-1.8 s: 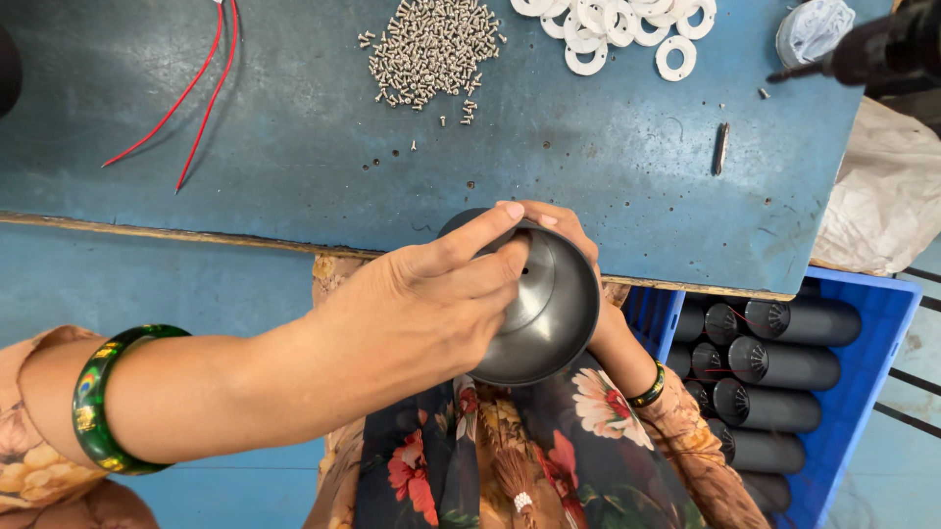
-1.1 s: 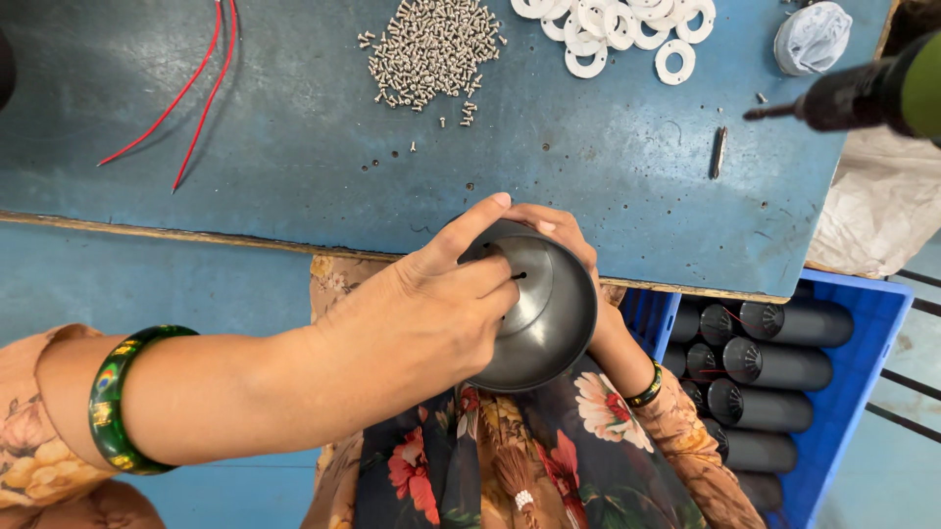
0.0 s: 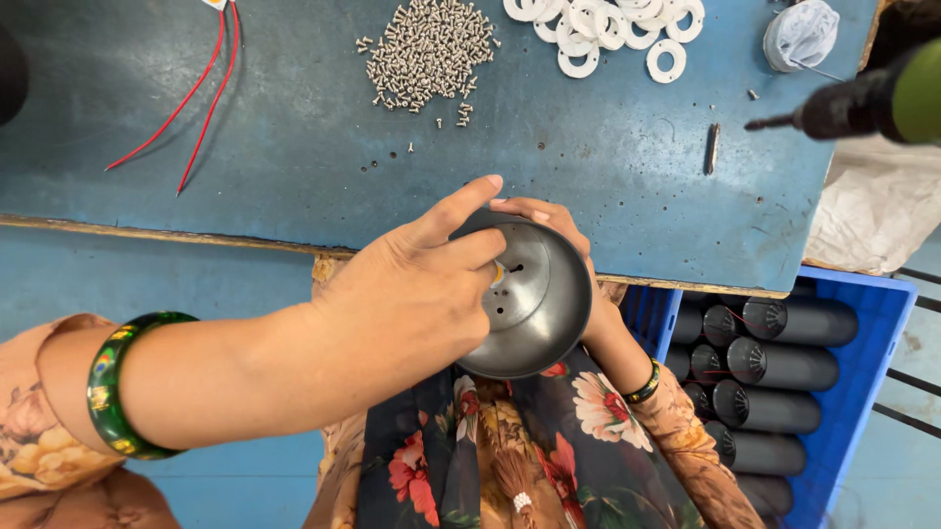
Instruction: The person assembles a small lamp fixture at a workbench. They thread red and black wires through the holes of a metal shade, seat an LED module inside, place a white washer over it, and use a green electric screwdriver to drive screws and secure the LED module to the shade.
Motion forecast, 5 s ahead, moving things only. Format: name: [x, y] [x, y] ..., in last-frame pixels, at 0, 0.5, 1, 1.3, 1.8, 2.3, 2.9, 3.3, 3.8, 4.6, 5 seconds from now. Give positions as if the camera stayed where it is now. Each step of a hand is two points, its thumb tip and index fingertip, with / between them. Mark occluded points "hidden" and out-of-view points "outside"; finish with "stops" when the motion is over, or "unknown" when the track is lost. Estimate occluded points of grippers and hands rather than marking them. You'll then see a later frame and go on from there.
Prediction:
black metal lamp shade: [519, 294] [525, 289] [516, 258] [511, 253] [511, 253] [511, 253] [511, 253] [511, 253] [511, 253] [526, 257] [515, 258]
LED module with wires: [497, 272] [496, 259] [494, 241] [494, 241] [494, 241] [494, 241] [494, 241] [494, 241] [494, 241] hidden hidden
white plastic washer: hidden hidden hidden hidden [536, 10] [349, 138] [347, 151] [342, 150] [488, 264] hidden hidden
left hand: [424, 319]/[422, 313] [443, 307]/[453, 291] [468, 183]/[481, 121] [587, 62]/[591, 29] [570, 23]/[554, 13] [329, 147]/[327, 138] [353, 181]/[334, 134] [351, 174]/[335, 136] [463, 305]/[489, 240] [466, 273]/[486, 247] [469, 342]/[466, 277]
right hand: [521, 247]/[518, 207] [520, 232]/[509, 208] [486, 285]/[531, 201] [545, 303]/[596, 238] [526, 329]/[519, 331] [708, 507]/[706, 511] [652, 477]/[637, 483] [619, 500]/[629, 491] [666, 279]/[654, 268] [537, 230]/[544, 209] [531, 233]/[538, 207]

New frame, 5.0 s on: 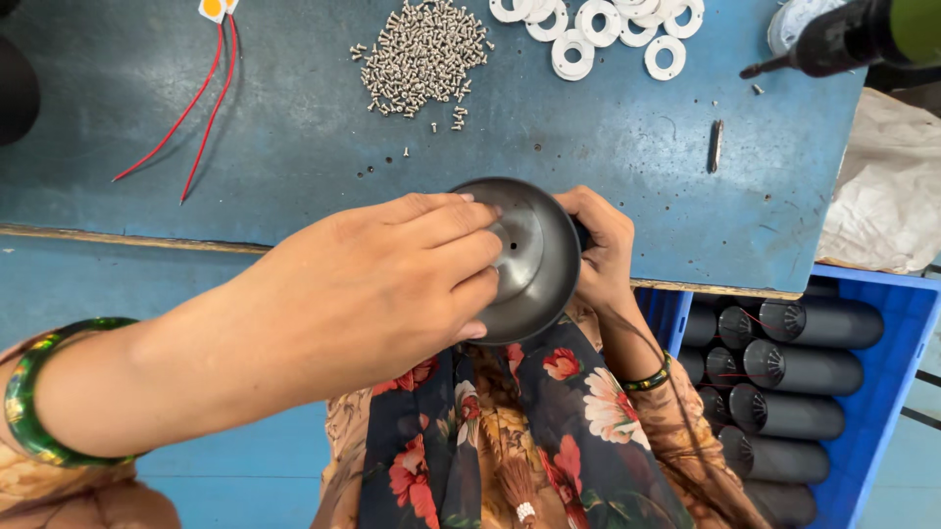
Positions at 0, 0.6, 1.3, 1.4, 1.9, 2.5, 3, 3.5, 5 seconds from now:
black metal lamp shade: [515, 260] [522, 268] [526, 274] stops
left hand: [466, 345]/[462, 280] [437, 303]/[452, 267] [449, 298]/[446, 286] [452, 301]/[444, 288] [447, 296]/[462, 277] [422, 284]/[434, 277] [436, 295]/[434, 282] [441, 297]/[443, 282] [443, 301]/[452, 280]
right hand: [535, 234]/[542, 209] [543, 231]/[547, 211] [540, 240]/[546, 213] [539, 241]/[546, 214] [539, 239]/[548, 218] [552, 234]/[559, 221] stops

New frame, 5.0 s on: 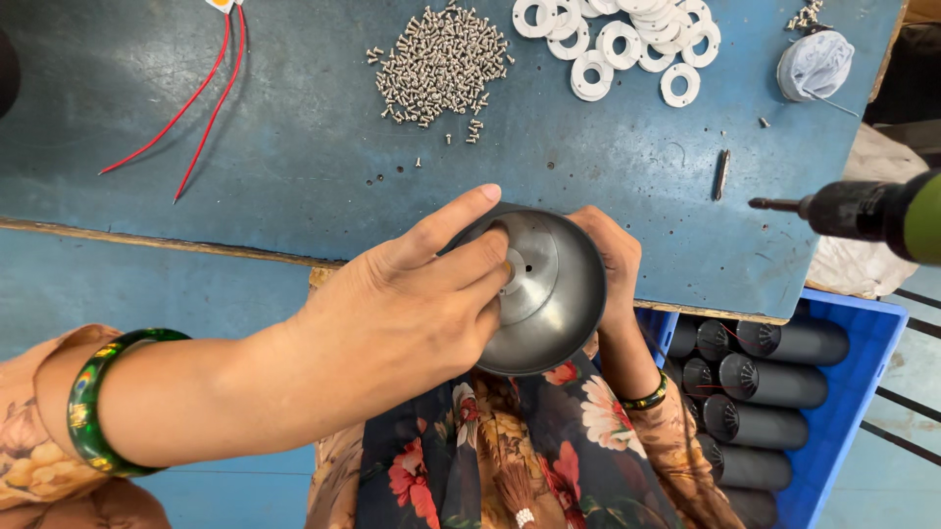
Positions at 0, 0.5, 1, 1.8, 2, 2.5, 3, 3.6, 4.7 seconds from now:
black metal lamp shade: [532, 288] [532, 289] [535, 291] [533, 301] [532, 303] [530, 298] [529, 296] [523, 295] [553, 267]
left hand: [445, 313]/[455, 291] [450, 312]/[459, 290] [454, 316]/[464, 291] [443, 322]/[445, 300] [447, 324]/[447, 300] [448, 315]/[449, 296] [449, 314]/[456, 298] [445, 320]/[459, 303] [398, 113]/[389, 102]
right hand: [550, 250]/[556, 229] [548, 251]/[555, 231] [550, 250]/[555, 230] [547, 255]/[551, 235] [544, 256]/[547, 235] [544, 252]/[549, 233] [543, 255]/[549, 234] [539, 256]/[548, 235] [587, 224]/[588, 212]

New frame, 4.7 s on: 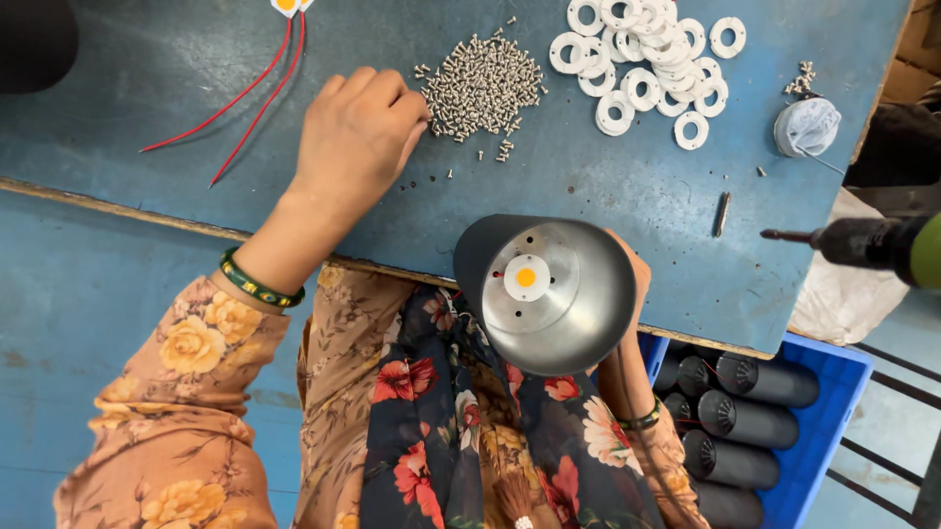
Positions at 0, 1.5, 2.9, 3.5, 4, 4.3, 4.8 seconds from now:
green electric screwdriver: [876, 245] [841, 187] [898, 222] [835, 245] [821, 238] [823, 235] [851, 187]
small silver screw: hidden [525, 179] [608, 195] hidden hidden hidden hidden
left hand: [418, 129]/[412, 119] [517, 178]/[528, 136] [520, 364]/[524, 298] [501, 363]/[501, 291] [485, 335]/[486, 293] [482, 305]/[487, 292] [531, 291]/[534, 275]
right hand: [585, 252]/[586, 241] outside outside outside/[890, 195] outside/[854, 183] outside/[834, 190] outside/[860, 136]

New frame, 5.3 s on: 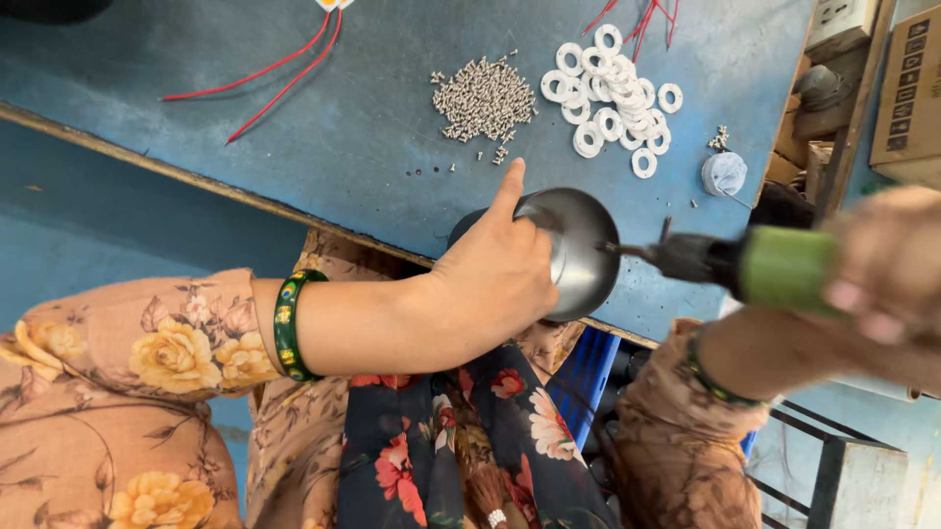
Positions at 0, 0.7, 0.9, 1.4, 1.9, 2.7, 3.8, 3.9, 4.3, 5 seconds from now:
green electric screwdriver: [794, 269] [789, 326] [776, 325] [812, 368] [784, 335] [764, 342] [750, 364] [745, 357] [749, 362] [761, 381]
small silver screw: hidden hidden hidden hidden [565, 263] [549, 279] hidden hidden hidden hidden
left hand: [503, 291]/[503, 279] [430, 129]/[423, 124] [423, 130]/[422, 121] [536, 244]/[527, 229] [554, 257]/[546, 248] [521, 319]/[526, 251] [476, 322]/[492, 271] [475, 313]/[498, 274] [476, 293]/[492, 285] [500, 305]/[521, 293]
right hand: outside/[904, 263] [940, 417]/[824, 298] [917, 403]/[800, 286] outside outside/[927, 439] outside/[903, 421] outside/[842, 338] outside/[806, 331] [696, 426]/[774, 353] [894, 470]/[841, 383]

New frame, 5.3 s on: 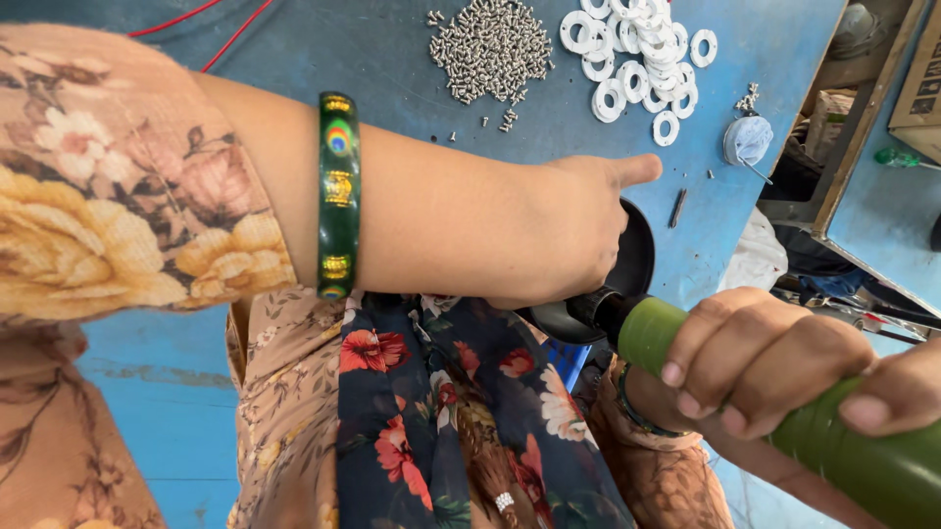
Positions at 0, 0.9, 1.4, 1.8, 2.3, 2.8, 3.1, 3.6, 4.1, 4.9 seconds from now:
black metal lamp shade: [591, 272] [588, 279] [580, 260] [572, 258] [564, 267] stops
green electric screwdriver: [772, 394] [769, 372] [770, 349] [773, 314] [764, 333] [782, 377] [792, 345] [795, 289] [786, 271] [772, 281]
left hand: [508, 282]/[530, 269] [489, 313]/[693, 219] [510, 333]/[671, 180] [524, 327]/[614, 199] [544, 350]/[606, 232] [567, 287]/[555, 277] [421, 89]/[430, 63] [409, 82]/[418, 49] [419, 87]/[417, 68] [394, 92]/[394, 74]
right hand: [888, 478]/[857, 407] [862, 461]/[847, 386] outside/[808, 352] outside/[890, 326] [937, 465]/[866, 406] [914, 488]/[880, 481] [939, 454]/[913, 354] [826, 303]/[835, 259] [788, 259]/[816, 237] [763, 267]/[786, 243]

